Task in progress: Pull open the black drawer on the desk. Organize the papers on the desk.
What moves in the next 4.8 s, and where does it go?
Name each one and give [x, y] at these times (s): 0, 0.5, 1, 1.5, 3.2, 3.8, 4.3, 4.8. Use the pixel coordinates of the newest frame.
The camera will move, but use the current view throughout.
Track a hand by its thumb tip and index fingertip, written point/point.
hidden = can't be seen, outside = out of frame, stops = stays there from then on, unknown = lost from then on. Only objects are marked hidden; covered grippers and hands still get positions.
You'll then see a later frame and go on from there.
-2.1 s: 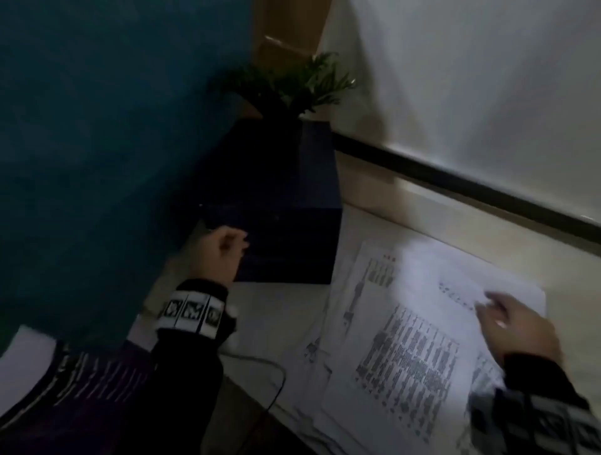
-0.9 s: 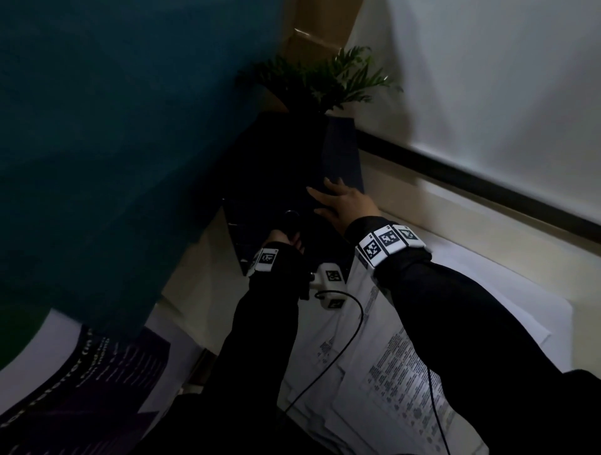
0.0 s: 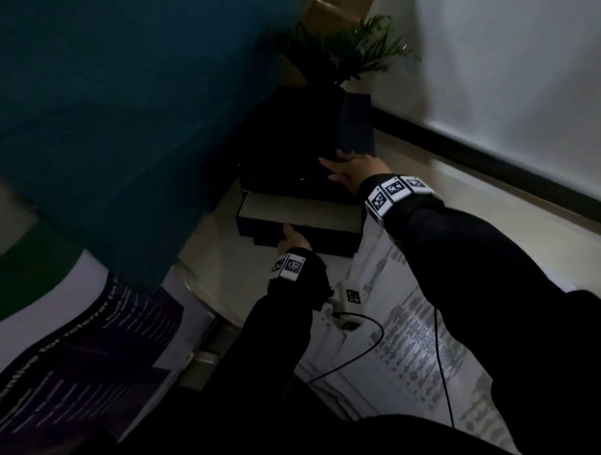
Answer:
black drawer with pale lining: [300, 221] [292, 234] [290, 232] [282, 236] stops
thick stack of printed papers: [408, 340] [408, 340] [408, 340] [426, 345] [455, 328] [453, 334] [454, 324] [455, 346]
left hand: [285, 222]/[297, 237] [276, 251]/[295, 264] [302, 267]/[304, 275] [410, 310]/[379, 288] [413, 303]/[403, 300] [423, 321]/[395, 294] [421, 304]/[409, 290] [419, 328]/[411, 310]
right hand: [332, 175]/[321, 155] [341, 178]/[327, 159] [383, 200]/[378, 176] [507, 365]/[548, 375] [535, 372]/[552, 366] unknown

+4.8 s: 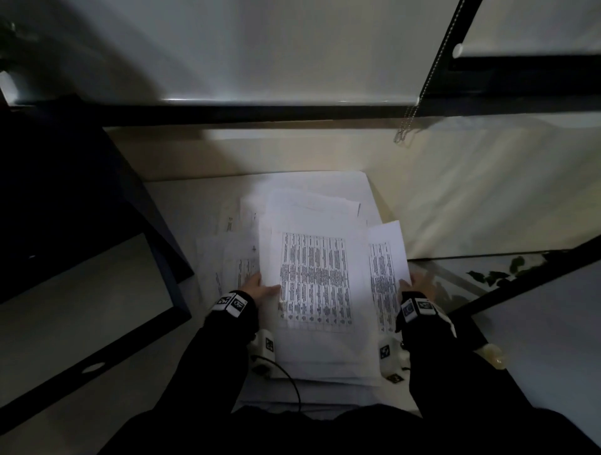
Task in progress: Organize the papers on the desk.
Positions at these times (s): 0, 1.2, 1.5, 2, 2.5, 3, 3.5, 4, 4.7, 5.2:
thick stack of printed papers: [316, 280] [328, 273] [329, 276] [334, 276] [330, 275] [323, 273] [304, 259] [295, 202] [218, 139] [200, 142]
few sheets with printed tables: hidden hidden hidden hidden hidden hidden hidden [241, 324] [241, 324] [227, 318]
left hand: [284, 290]/[273, 277] [270, 270]/[255, 260] [271, 282]/[253, 283] [271, 277]/[255, 282] [255, 279]/[250, 275] [237, 282]/[234, 281] [270, 255]/[255, 253] [266, 206]/[250, 193] [193, 196]/[195, 167] [184, 190]/[189, 177]
right hand: [400, 281]/[402, 279] [358, 280]/[370, 263] [357, 283]/[370, 268] [368, 282]/[380, 269] [360, 280]/[374, 268] [355, 277]/[368, 264] [326, 268]/[348, 248] [330, 199]/[352, 181] [266, 293]/[310, 274] [283, 292]/[296, 290]

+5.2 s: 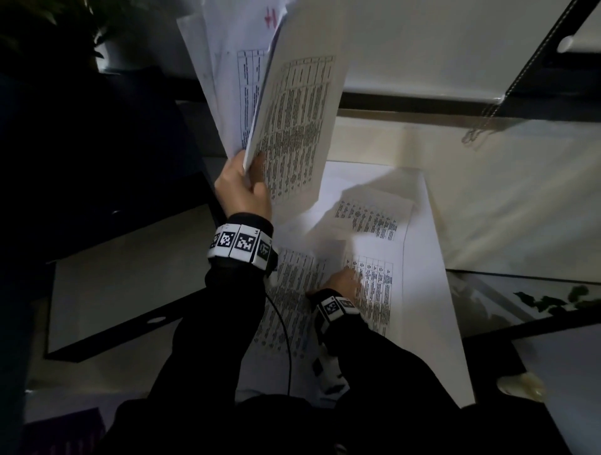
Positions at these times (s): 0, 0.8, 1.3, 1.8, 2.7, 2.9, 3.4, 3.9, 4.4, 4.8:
thick stack of printed papers: [284, 122] [312, 152] [328, 225] [303, 282] [304, 281] [304, 280] [343, 271] [313, 272] stops
few sheets with printed tables: [296, 298] [353, 305] [429, 272] [451, 180] [306, 294] [307, 288] [359, 276] [327, 274] [323, 275] [318, 272]
few sheets with printed tables: hidden hidden hidden hidden hidden [370, 287] [403, 282] [403, 292] [444, 181] [376, 199]
left hand: [254, 169]/[260, 156] [280, 192]/[287, 183] [304, 228]/[298, 231] [284, 280]/[255, 288] [267, 285]/[260, 285] [265, 288]/[259, 287] [306, 274]/[297, 275] [275, 274]/[267, 275] [277, 269]/[270, 274] [280, 278]/[271, 275]
right hand: [323, 282]/[337, 281] [364, 301]/[423, 294] [426, 256]/[436, 262] [463, 196]/[480, 204] [352, 263]/[359, 255] [371, 282]/[415, 291] [412, 282]/[418, 282] [407, 283]/[424, 297] [484, 177]/[482, 191] [396, 196]/[392, 191]

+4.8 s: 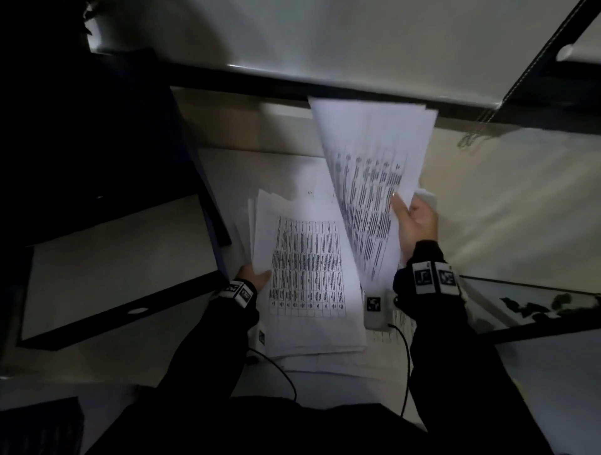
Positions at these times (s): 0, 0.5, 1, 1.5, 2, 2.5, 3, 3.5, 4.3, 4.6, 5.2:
few sheets with printed tables: [371, 197] [332, 266] [301, 269] [298, 270] [298, 268] [298, 267] [298, 272] hidden hidden hidden hidden
printed sheets headed "Admin": [386, 290] [386, 289] [386, 288] [377, 276] [379, 278] [380, 280] [453, 147] [310, 261] [300, 264] stops
left hand: [270, 272]/[261, 269] [279, 254]/[260, 264] [269, 274]/[261, 267] [264, 276]/[258, 271] [264, 276]/[257, 271] [269, 274]/[259, 271] [268, 274]/[255, 271] [274, 270]/[261, 269] [268, 280]/[252, 275] stops
right hand: [392, 195]/[387, 190] [367, 236]/[370, 238] [382, 260]/[427, 273] [401, 255]/[406, 258] unknown

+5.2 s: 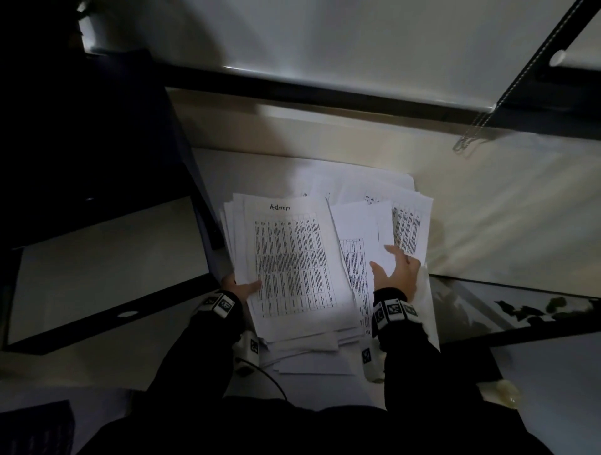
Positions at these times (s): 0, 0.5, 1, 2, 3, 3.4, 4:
few sheets with printed tables: [364, 263] [375, 255] [446, 151] [294, 277] [301, 274] [301, 275] hidden
sheet with dense printed table: [406, 235] [406, 235] [406, 235] [406, 235] [392, 244] [392, 186] [323, 265]
left hand: [260, 284]/[249, 276] [253, 276]/[246, 274] [256, 275]/[249, 276] [264, 280]/[253, 277] [271, 274]/[260, 269] [272, 274]/[261, 271] [270, 253]/[258, 261]
right hand: [371, 264]/[384, 248] [396, 258]/[405, 256] [488, 174]/[488, 181] [366, 267]/[385, 268] [423, 246]/[421, 250] [424, 189]/[429, 182] [353, 257]/[365, 258]

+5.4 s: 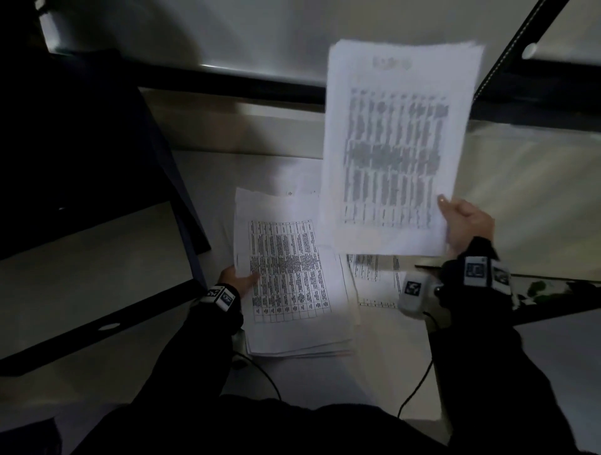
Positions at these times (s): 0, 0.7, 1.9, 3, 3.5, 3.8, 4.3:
printed sheets with faint "ADMIN" heading: [396, 153] [285, 277] [295, 266] hidden hidden hidden hidden
printed sheets marked "IT": hidden [360, 234] [409, 146] [291, 261] stops
printed sheet headed "Admin": hidden hidden [351, 220] [351, 220] [355, 221] [358, 221] [405, 196]
left hand: [262, 272]/[248, 272] [248, 242]/[249, 261] [262, 271]/[248, 269] [264, 275]/[249, 271] [263, 277]/[250, 272] [262, 278]/[251, 272] [261, 266]/[254, 262]
right hand: [436, 196]/[433, 202] [374, 259]/[402, 267] [441, 176]/[457, 178] [368, 243]/[397, 241] [366, 242]/[393, 234] [377, 243]/[391, 240] [427, 227]/[437, 232]

